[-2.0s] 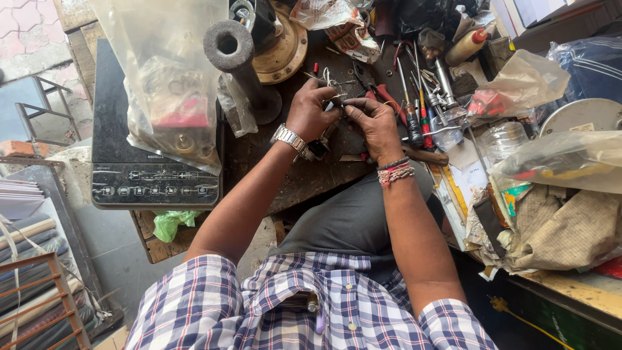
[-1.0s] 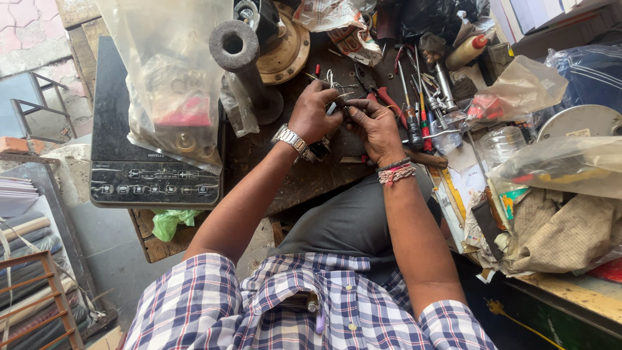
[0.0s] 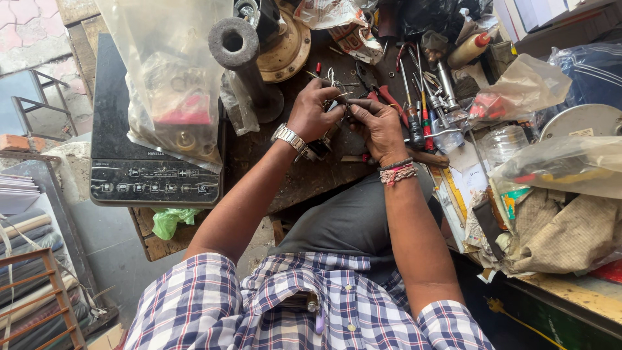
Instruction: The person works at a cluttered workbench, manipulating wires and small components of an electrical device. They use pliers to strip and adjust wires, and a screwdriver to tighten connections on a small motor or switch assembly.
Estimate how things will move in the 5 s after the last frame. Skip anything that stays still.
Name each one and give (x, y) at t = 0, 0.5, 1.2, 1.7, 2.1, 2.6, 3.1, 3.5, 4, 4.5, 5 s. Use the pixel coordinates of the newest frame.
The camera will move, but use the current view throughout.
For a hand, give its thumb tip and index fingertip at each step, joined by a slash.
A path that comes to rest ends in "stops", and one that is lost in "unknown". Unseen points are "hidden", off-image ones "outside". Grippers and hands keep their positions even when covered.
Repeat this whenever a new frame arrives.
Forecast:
right hand: (355, 107)/(350, 102) (353, 109)/(349, 105) (354, 109)/(351, 104) (351, 109)/(349, 105) (368, 104)/(366, 98) (354, 128)/(356, 121) (350, 114)/(353, 106) stops

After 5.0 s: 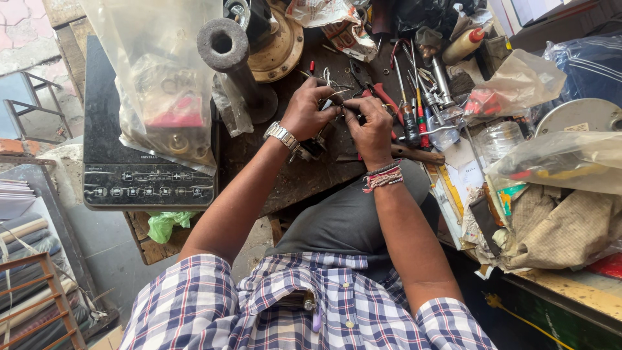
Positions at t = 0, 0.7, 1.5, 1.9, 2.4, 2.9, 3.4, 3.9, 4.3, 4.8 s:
left hand: (338, 111)/(338, 100) (338, 110)/(335, 96) (336, 111)/(335, 96) (335, 111)/(333, 98) (336, 110)/(334, 96) (334, 110)/(335, 95) (329, 113)/(324, 97) (318, 102)/(306, 93) (325, 101)/(311, 86) (332, 103)/(317, 86)
right hand: (344, 109)/(347, 102) (345, 110)/(344, 100) (342, 109)/(342, 104) (341, 108)/(344, 103) (341, 106)/(345, 104) (342, 109)/(343, 100) (342, 101)/(347, 93) (345, 96)/(349, 85) (388, 105)/(384, 64) (398, 100)/(394, 75)

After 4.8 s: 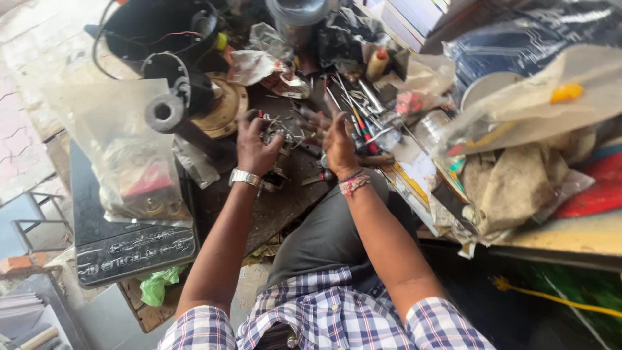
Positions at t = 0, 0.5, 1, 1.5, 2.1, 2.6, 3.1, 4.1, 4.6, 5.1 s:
left hand: (278, 135)/(262, 125) (274, 134)/(264, 125) (272, 132)/(264, 125) (272, 132)/(265, 126) (273, 132)/(265, 124) (275, 131)/(267, 124) (274, 131)/(267, 124) (267, 127)/(263, 119) (277, 135)/(271, 124) (283, 144)/(282, 131)
right hand: (328, 117)/(322, 100) (309, 123)/(308, 118) (308, 125)/(305, 123) (308, 125)/(305, 124) (381, 103)/(341, 94) (378, 102)/(340, 92) (363, 100)/(336, 95) (308, 162)/(308, 155) (302, 149)/(302, 141) (302, 136)/(302, 125)

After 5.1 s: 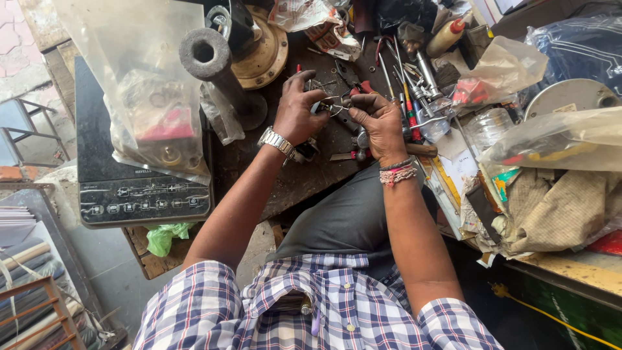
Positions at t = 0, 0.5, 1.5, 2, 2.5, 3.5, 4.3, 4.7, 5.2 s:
right hand: (352, 110)/(354, 97) (350, 111)/(352, 100) (348, 106)/(347, 100) (341, 109)/(338, 104) (334, 109)/(333, 105) (332, 110)/(331, 105) stops

